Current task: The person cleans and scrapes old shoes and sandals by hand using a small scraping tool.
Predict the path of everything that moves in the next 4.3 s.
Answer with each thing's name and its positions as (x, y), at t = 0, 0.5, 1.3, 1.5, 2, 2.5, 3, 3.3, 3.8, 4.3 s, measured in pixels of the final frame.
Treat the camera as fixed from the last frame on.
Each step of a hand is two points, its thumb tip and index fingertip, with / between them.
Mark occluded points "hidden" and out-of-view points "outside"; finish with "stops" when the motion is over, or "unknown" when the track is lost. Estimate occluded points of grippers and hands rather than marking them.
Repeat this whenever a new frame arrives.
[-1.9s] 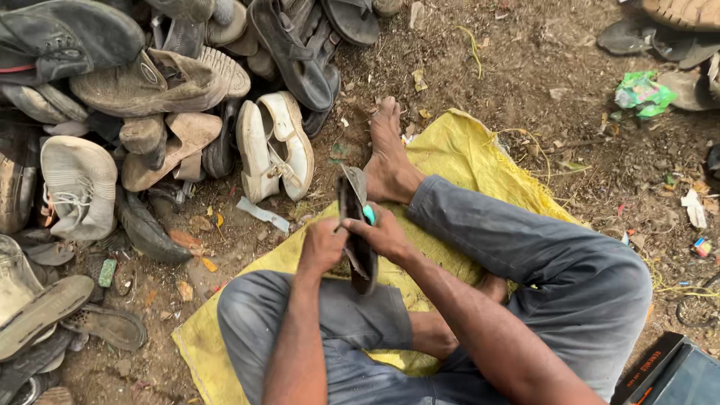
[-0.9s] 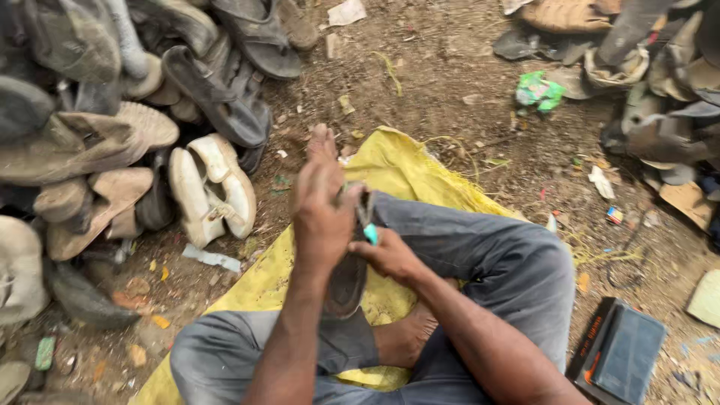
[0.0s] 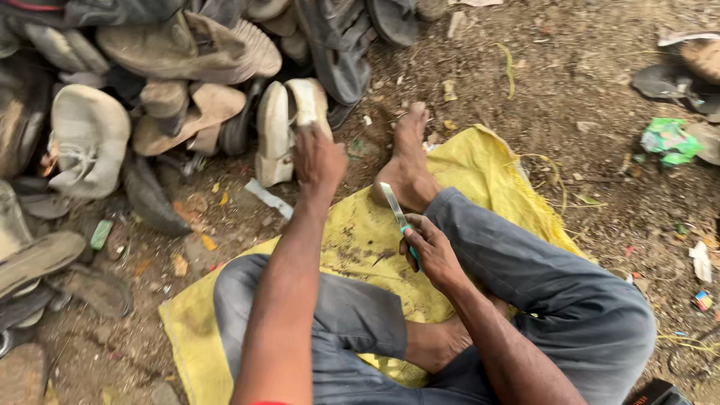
knife with teal handle: (402, 223) (389, 249) (403, 241) (407, 229) (410, 260) (394, 234) (388, 230) (380, 233) (370, 238) (351, 250)
white strap shoe: (309, 118) (304, 199) (315, 225) (325, 218) (341, 213) (350, 207) (350, 201) (353, 203) (363, 202) (364, 203)
left hand: (342, 147)/(318, 122) (329, 214)/(313, 185) (311, 229)/(306, 232) (346, 214)/(343, 222) (343, 223)/(344, 223) (355, 212)/(355, 219) (360, 209)/(356, 207) (363, 211)/(355, 214) (362, 212)/(352, 217) (355, 208)/(353, 207)
right hand: (407, 230)/(401, 226) (396, 253)/(402, 260) (406, 245)/(400, 246) (411, 245)/(409, 242) (418, 267)/(424, 269) (395, 242)/(400, 243) (393, 242)/(395, 246) (384, 239)/(385, 244) (368, 246)/(368, 256) (352, 258)/(353, 266)

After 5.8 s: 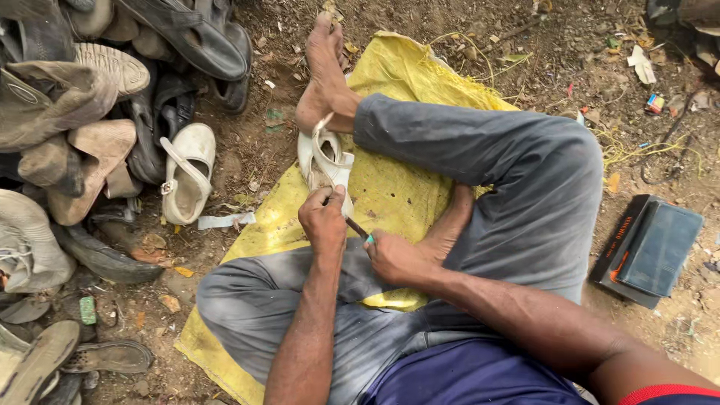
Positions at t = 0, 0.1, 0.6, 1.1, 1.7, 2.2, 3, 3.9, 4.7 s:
knife with teal handle: (364, 235) (358, 226) (369, 210) (372, 241) (372, 212) (362, 195) (350, 206) (369, 218) (366, 195)
white strap shoe: (326, 169) (327, 170) (342, 162) (354, 168) (370, 165) (326, 190) (323, 184) (335, 185) (330, 179)
left hand: (340, 188)/(336, 195) (342, 184)/(342, 192) (356, 175)/(362, 182) (358, 163)/(363, 164) (359, 190)/(358, 188) (340, 181)/(336, 186) (333, 174)/(332, 179) (346, 200)/(340, 196) (343, 176)/(342, 182)
right hand: (365, 244)/(374, 246) (356, 229)/(364, 232) (368, 236)/(372, 233) (365, 247)/(371, 244) (366, 212)/(367, 220) (358, 193)/(370, 204) (352, 216)/(364, 220) (373, 220)/(385, 222) (365, 195)/(377, 203)

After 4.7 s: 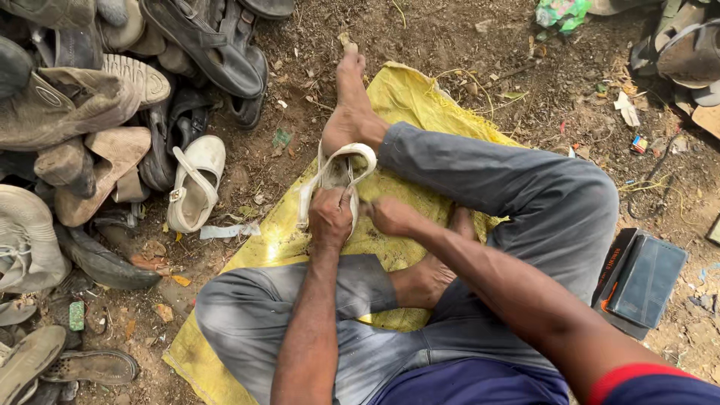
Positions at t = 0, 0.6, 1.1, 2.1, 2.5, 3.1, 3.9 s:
knife with teal handle: (367, 207) (372, 250) (355, 245) (343, 232) (389, 261) (384, 216) (384, 218)
white strap shoe: (335, 189) (342, 182) (347, 187) (335, 192) (333, 182) (334, 187) outside
left hand: (347, 188)/(345, 193) (346, 182)/(354, 188) (314, 189)/(321, 180) (312, 224)/(300, 233) (273, 273)/(266, 277) (361, 216)/(323, 187) (202, 170)/(152, 186)
right hand: (366, 207)/(376, 215) (368, 254)/(380, 267) (353, 257)/(357, 258) (356, 238)/(338, 227) (399, 265)/(382, 257) (396, 223)/(385, 209) (393, 228)/(385, 212)

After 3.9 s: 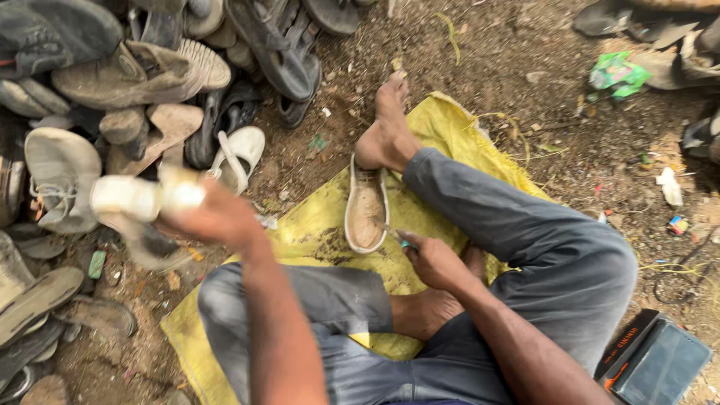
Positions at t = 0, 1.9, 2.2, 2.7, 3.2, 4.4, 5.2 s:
knife with teal handle: (401, 240) (399, 205) (400, 211) (409, 227) (368, 186) (344, 200) (407, 226)
white strap shoe: (236, 160) (310, 197) (316, 202) (346, 178) (346, 174) (349, 163) (375, 187)
left hand: (250, 156)/(204, 160) (337, 218)/(328, 211) (332, 206)/(330, 208) (353, 179)/(349, 182) (356, 185)/(350, 183) (343, 176)/(342, 173) (385, 218)/(383, 220)
right hand: (407, 250)/(402, 234) (406, 222)/(404, 200) (406, 226)/(404, 203) (411, 240)/(410, 216) (374, 203)/(367, 178) (345, 214)/(346, 210) (406, 233)/(402, 225)

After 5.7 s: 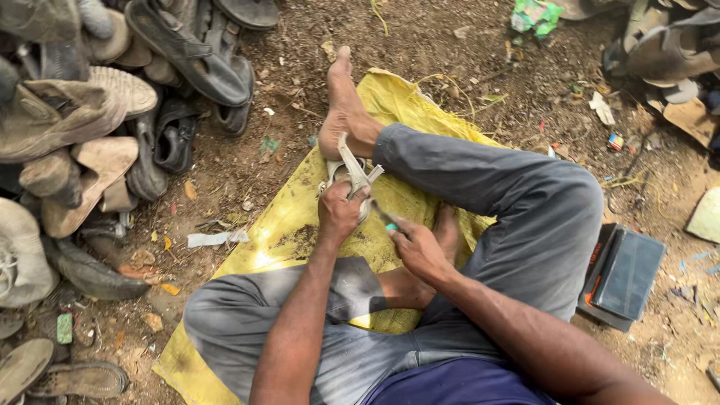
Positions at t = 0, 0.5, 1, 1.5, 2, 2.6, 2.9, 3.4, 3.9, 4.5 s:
knife with teal handle: (388, 223) (375, 249) (356, 232) (393, 233) (353, 164) (340, 194) (685, 4) (432, 189) (416, 199) (364, 203)
white strap shoe: (349, 186) (351, 182) (361, 181) (345, 196) (337, 197) (332, 205) (449, 142) outside hidden hidden
small white strap shoe: hidden hidden hidden (320, 202) (313, 208) (309, 207) (344, 199) (359, 206) (308, 210) (310, 212)
left hand: (367, 189)/(365, 193) (371, 185)/(369, 194) (367, 170)/(368, 177) (321, 187)/(320, 207) (285, 191)/(300, 196) (286, 196)/(302, 196) (319, 228)/(327, 191) (355, 230)/(353, 222) (348, 184)/(343, 186) (334, 178)/(327, 189)
right hand: (392, 231)/(389, 217) (376, 255)/(374, 247) (352, 242)/(353, 231) (405, 248)/(400, 234) (353, 184)/(362, 190) (362, 206)/(368, 200) (536, 77)/(535, 86) (430, 206)/(424, 206) (421, 209)/(410, 207) (369, 211)/(369, 206)

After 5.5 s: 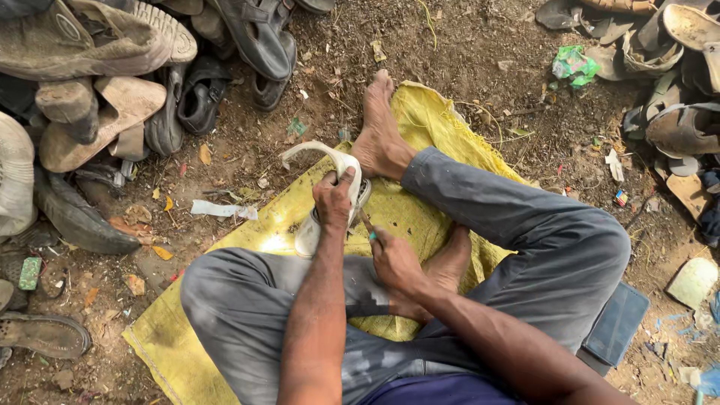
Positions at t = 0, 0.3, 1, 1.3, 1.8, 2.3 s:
knife with teal handle: (371, 233) (364, 262) (383, 222) (384, 233) (375, 275) (353, 293)
small white strap shoe: (332, 206) (334, 209) (351, 190) (353, 194) (359, 200) (358, 207)
left hand: (353, 172)/(355, 176) (337, 170)/(343, 176) (368, 211)/(358, 213) (365, 208)/(364, 210) (369, 205)/(368, 207) (336, 191)/(341, 180)
right hand: (373, 239)/(372, 233) (368, 262)/(366, 256) (385, 230)/(382, 222) (389, 242)/(384, 231) (377, 280)/(375, 274) (357, 308)/(352, 304)

